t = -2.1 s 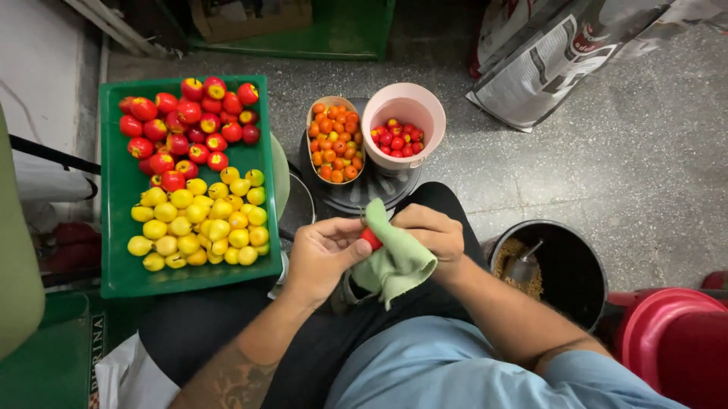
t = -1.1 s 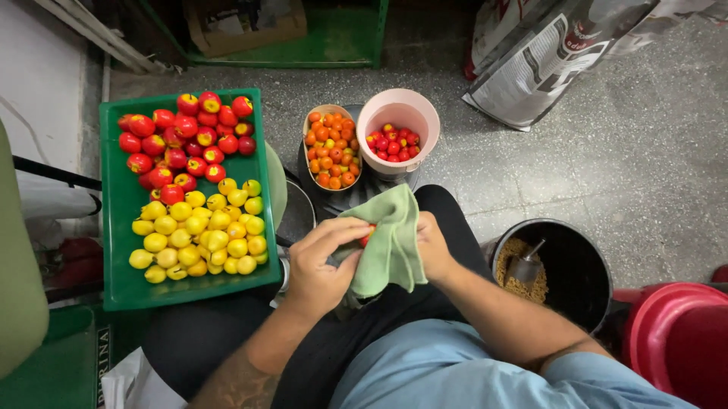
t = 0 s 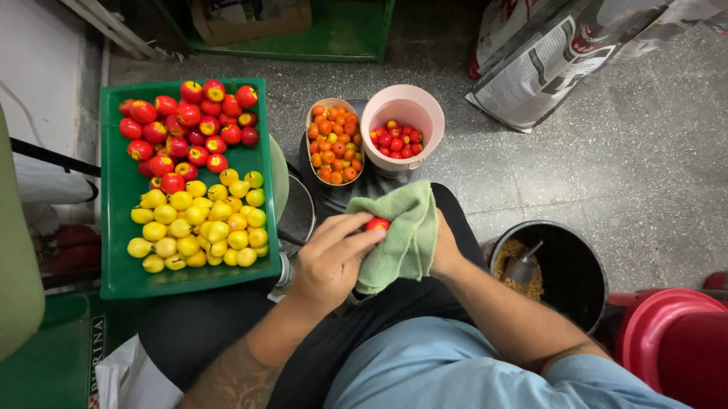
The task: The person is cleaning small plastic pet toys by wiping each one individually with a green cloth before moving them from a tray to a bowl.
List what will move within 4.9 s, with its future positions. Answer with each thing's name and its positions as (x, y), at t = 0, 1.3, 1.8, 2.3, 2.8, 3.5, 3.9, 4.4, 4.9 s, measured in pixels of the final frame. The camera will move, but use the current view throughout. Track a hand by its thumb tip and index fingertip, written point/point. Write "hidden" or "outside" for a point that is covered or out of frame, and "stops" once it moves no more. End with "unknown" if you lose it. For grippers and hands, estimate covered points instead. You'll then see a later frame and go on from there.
green cloth: (402, 235) (406, 239) (402, 237) (403, 233) (401, 235) (400, 242) (405, 237) (398, 249) (401, 251)
small red toy apple: (377, 228) (384, 231) (376, 237) (378, 229) (379, 226) (375, 246) (377, 233) (376, 232) (375, 239)
left hand: (377, 237)/(384, 229) (380, 241)/(389, 233) (376, 241)/(383, 217) (371, 236)/(377, 217) (376, 236)/(384, 228) (379, 242)/(388, 233) (378, 241)/(382, 226) (377, 243)/(383, 229) (378, 249)/(366, 231)
right hand: (378, 237)/(389, 230) (382, 229)/(386, 226) (383, 229)/(389, 227) (385, 229)/(391, 229) (387, 226)/(389, 224) (382, 231)/(386, 227) (380, 235)/(384, 231) (384, 236)/(387, 233) (381, 258)/(385, 243)

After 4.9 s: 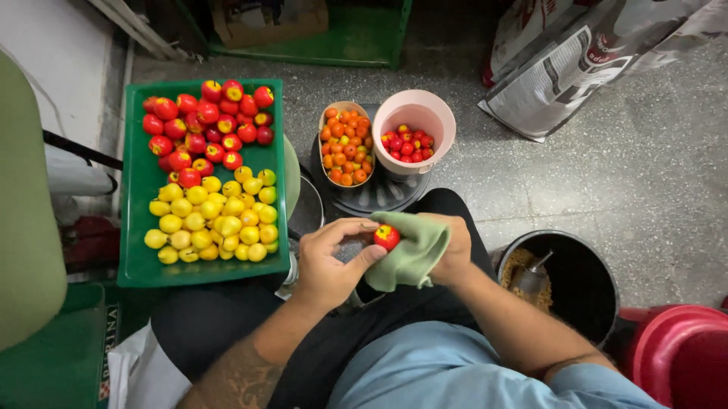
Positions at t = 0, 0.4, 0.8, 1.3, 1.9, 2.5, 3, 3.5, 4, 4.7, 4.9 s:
green cloth: (411, 251) (404, 262) (398, 263) (403, 237) (403, 234) (398, 240) (397, 249) (398, 259) (407, 249) (402, 248) (406, 243)
left hand: (388, 247)/(378, 230) (384, 244)/(378, 229) (387, 248)/(379, 232) (382, 237)/(387, 220) (373, 229)/(382, 215) (381, 235)/(382, 218) (381, 250)/(375, 226) (377, 252)/(372, 228) (389, 248)/(386, 230) (385, 241)/(385, 228) (385, 238)/(392, 232)
right hand: (391, 257)/(396, 243) (393, 254)/(395, 232) (383, 251)/(394, 234) (391, 238)/(392, 237) (398, 232)/(403, 227) (388, 234)/(391, 226) (391, 247)/(390, 228) (386, 245)/(390, 237) (396, 246)/(389, 232) (396, 241)/(392, 223) (402, 240)/(402, 223)

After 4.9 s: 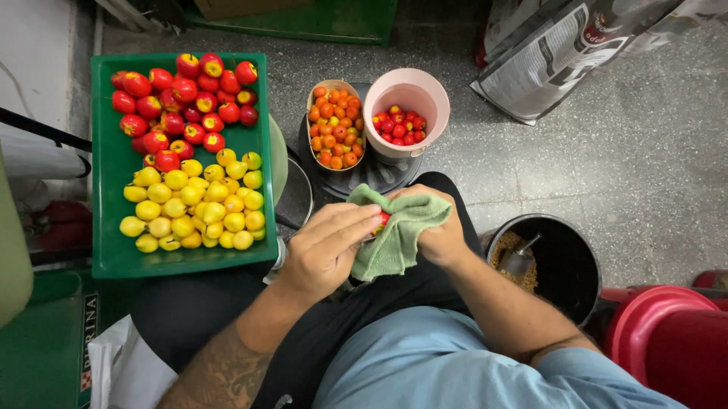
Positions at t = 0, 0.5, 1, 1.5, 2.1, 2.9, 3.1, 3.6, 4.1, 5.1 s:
green cloth: (397, 231) (398, 238) (398, 233) (398, 248) (404, 231) (404, 242) (400, 227) (395, 235) (401, 238) (375, 245)
small red toy apple: (380, 222) (372, 232) (375, 222) (378, 228) (369, 227) (378, 228) (376, 220) (369, 226) (357, 208) hidden
left hand: (377, 226)/(384, 220) (371, 231)/(381, 215) (374, 229)/(377, 215) (375, 237)/(372, 213) (374, 225)/(376, 213) (378, 243)/(373, 213) (376, 233)/(373, 204) (375, 234)/(371, 209) (369, 222)/(351, 186) (370, 226)/(366, 198)
right hand: (394, 228)/(393, 209) (391, 223)/(393, 214) (393, 222)/(391, 216) (381, 232)/(390, 217) (395, 222)/(394, 207) (391, 245)/(396, 222) (386, 238)/(388, 219) (383, 228)/(383, 223) (402, 216)/(387, 218) (365, 206)/(363, 199)

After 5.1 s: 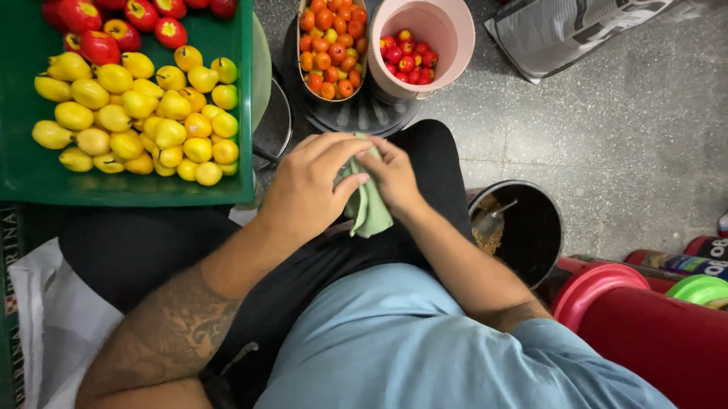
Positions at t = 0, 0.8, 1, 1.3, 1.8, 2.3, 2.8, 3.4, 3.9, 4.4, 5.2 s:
green cloth: (367, 195) (374, 218) (371, 213) (382, 203) (425, 157) (495, 128) (402, 180) (402, 197) (412, 194) (414, 192) (407, 193)
small red toy apple: hidden hidden hidden hidden (265, 39) (386, 155) (402, 193) (403, 216) (413, 225) (425, 227) (411, 216)
left hand: (369, 175)/(371, 142) (317, 116)/(320, 111) outside outside (286, 52)/(261, 11) (387, 164)/(375, 130) (400, 191)/(406, 164) (402, 192)/(407, 187) (413, 204)/(417, 188) (419, 213)/(427, 192) (410, 207)/(414, 189)
right hand: (359, 146)/(356, 137) (363, 201)/(375, 163) (362, 195)/(372, 167) (372, 185)/(383, 159) (455, 121)/(455, 109) (497, 121)/(472, 90) (403, 156)/(391, 141) (398, 181)/(397, 171) (403, 180)/(402, 164) (416, 173)/(410, 154) (407, 172)/(402, 162)

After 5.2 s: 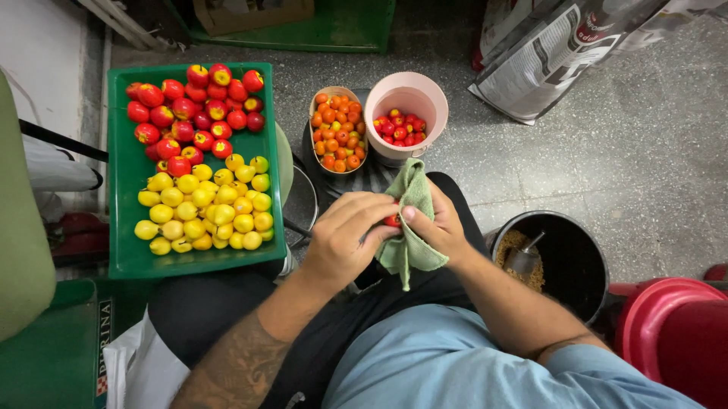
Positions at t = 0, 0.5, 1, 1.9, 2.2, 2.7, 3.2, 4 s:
left hand: (403, 222)/(402, 207) (401, 220)/(401, 204) (401, 220)/(404, 208) (398, 218)/(397, 197) (402, 221)/(401, 199) (404, 220)/(402, 200) (395, 220)/(386, 195) (400, 223)/(395, 206)
right hand: (407, 206)/(402, 200) (405, 209)/(403, 204) (408, 204)/(406, 201) (407, 204)/(403, 198) (409, 205)/(406, 198) (406, 206)/(405, 200) (390, 226)/(401, 193) (409, 223)/(407, 211)

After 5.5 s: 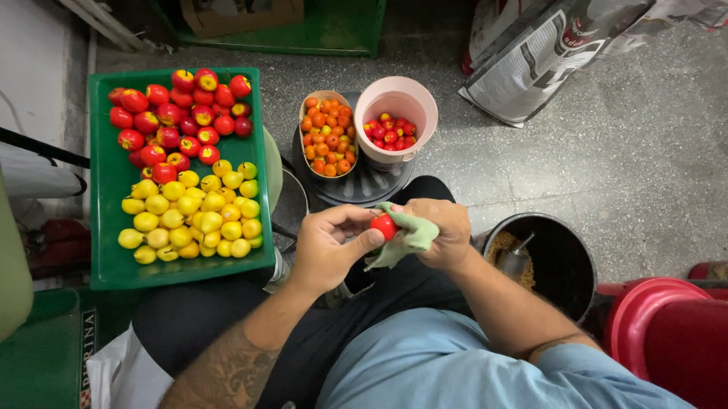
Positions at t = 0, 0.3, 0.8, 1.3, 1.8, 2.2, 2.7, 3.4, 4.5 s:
green cloth: (407, 235) (402, 233) (399, 236) (399, 232) (397, 232) (393, 233) (401, 227) (398, 231) (400, 222)
left hand: (387, 234)/(380, 216) (392, 232)/(387, 206) (394, 237)/(387, 215) (388, 231)/(388, 210) (386, 230)/(385, 208) (383, 226)/(382, 207) (389, 229)/(390, 218) (388, 226)/(388, 206) (385, 222)/(394, 206)
right hand: (392, 236)/(395, 218) (394, 218)/(397, 220) (391, 220)/(389, 207) (392, 209)/(390, 203) (394, 208)/(384, 199) (389, 212)/(382, 204) (389, 217)/(386, 206) (392, 212)/(387, 206) (385, 214)/(386, 198)

